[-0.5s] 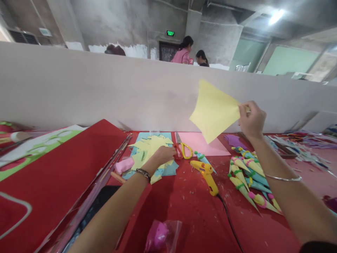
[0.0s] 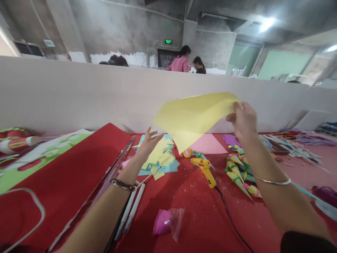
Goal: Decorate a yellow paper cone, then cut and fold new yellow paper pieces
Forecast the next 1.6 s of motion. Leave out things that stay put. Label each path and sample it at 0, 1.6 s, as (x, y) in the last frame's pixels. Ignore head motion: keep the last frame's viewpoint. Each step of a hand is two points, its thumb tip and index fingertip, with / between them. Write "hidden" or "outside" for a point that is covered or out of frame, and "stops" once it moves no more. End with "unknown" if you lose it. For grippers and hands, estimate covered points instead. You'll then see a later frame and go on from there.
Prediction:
yellow paper sheet: (192, 118) (143, 152)
left hand: (163, 133)/(154, 126) (129, 142)/(130, 144)
right hand: (233, 104)/(234, 106) (208, 182)/(207, 177)

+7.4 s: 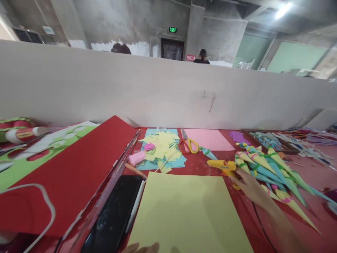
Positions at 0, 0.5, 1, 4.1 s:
white marker with blue end: hidden (142, 200) (142, 200) (225, 231)
right hand: (229, 175)/(227, 173) (230, 175)/(229, 175) (247, 209)/(240, 204) (214, 221)/(203, 216)

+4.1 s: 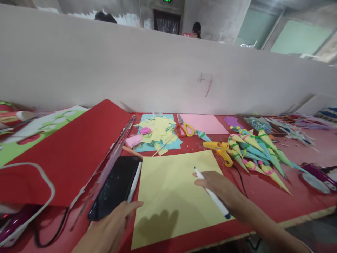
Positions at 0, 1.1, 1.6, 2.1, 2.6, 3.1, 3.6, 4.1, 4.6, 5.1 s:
yellow paper sheet: (179, 195) (181, 203) (181, 196) (183, 192) (187, 197) stops
white marker with blue end: (212, 193) (194, 186) (192, 173) (186, 187) (184, 192) (194, 171) (175, 173) (172, 175) (173, 171) (173, 166)
left hand: (116, 220)/(135, 207) (139, 239)/(154, 232) (132, 221)/(159, 206) (133, 192)/(135, 187) (133, 182)/(136, 181) (157, 198)/(154, 182) (160, 200)/(152, 182) (159, 202)/(153, 181) (159, 202)/(152, 181) (158, 201)/(154, 177)
right hand: (204, 189)/(194, 186) (187, 197)/(187, 181) (186, 175)/(186, 167) (182, 198)/(179, 188) (181, 197)/(178, 186) (189, 170)/(183, 172) (171, 170)/(172, 176) (169, 174)/(171, 181) (173, 163)/(170, 174) (173, 162)/(171, 167)

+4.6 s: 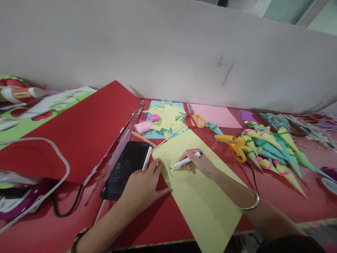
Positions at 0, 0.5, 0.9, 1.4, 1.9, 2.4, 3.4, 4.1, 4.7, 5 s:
yellow paper sheet: (200, 187) (200, 187) (200, 187) (200, 187) (200, 187) (200, 187) (200, 187) (200, 185) (200, 197) (196, 196)
white marker with blue end: (186, 160) (186, 155) (186, 155) (184, 160) (186, 165) (195, 174) (188, 171) (211, 170) (214, 188) (214, 173)
left hand: (167, 187)/(160, 167) (166, 186)/(162, 163) (166, 186)/(161, 165) (156, 173)/(159, 165) (157, 173)/(159, 165) (156, 170)/(159, 164) (156, 169)/(159, 162) (154, 192)/(163, 181) (152, 180)/(166, 171) (157, 190)/(166, 168)
right hand: (184, 152)/(180, 163) (183, 150)/(180, 156) (185, 151)/(180, 156) (184, 154)/(178, 162) (185, 157)/(181, 169) (186, 158)/(189, 177) (186, 163)/(184, 173) (202, 175)/(198, 173) (209, 202)/(206, 195) (210, 180)/(202, 177)

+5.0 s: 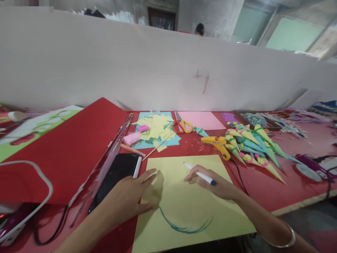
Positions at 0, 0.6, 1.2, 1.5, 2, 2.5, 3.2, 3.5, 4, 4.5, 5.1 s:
yellow paper sheet: (189, 200) (189, 200) (189, 200) (189, 200) (189, 200) (189, 200) (189, 200) (189, 200) (188, 199) (188, 198) (167, 180)
white marker with blue end: (200, 174) (179, 185) (173, 193) (177, 173) (173, 190) (178, 180) (188, 168) (173, 181) (191, 176) (214, 185) (222, 185)
left hand: (149, 201)/(157, 177) (152, 206)/(157, 177) (150, 215)/(158, 179) (147, 216)/(152, 177) stops
right hand: (197, 182)/(190, 180) (174, 189)/(175, 187) (166, 194)/(172, 193) (173, 172)/(176, 176) (168, 191)/(171, 194) (174, 179)/(174, 183) (184, 169)/(182, 170) (171, 184)/(166, 182) (191, 183)/(182, 179) (211, 195)/(202, 189) (217, 193)/(209, 188)

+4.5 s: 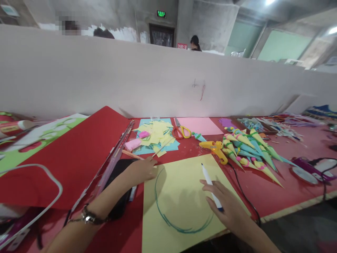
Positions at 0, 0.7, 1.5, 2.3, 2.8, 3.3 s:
yellow paper sheet: (187, 202) (166, 183) (168, 181) (169, 179) (171, 179) (168, 179)
white marker with blue end: (212, 188) (218, 187) (205, 172) (191, 171) (168, 172) (175, 171)
left hand: (152, 174)/(157, 169) (124, 168)/(118, 180) (128, 184)/(136, 177) (131, 199)/(138, 192) (120, 226)/(144, 205) (119, 243)/(145, 216)
right hand: (209, 198)/(201, 192) (215, 195)/(207, 190) (201, 173)/(197, 172) (183, 169)/(179, 178) (164, 177)/(156, 175) (172, 171)/(168, 174)

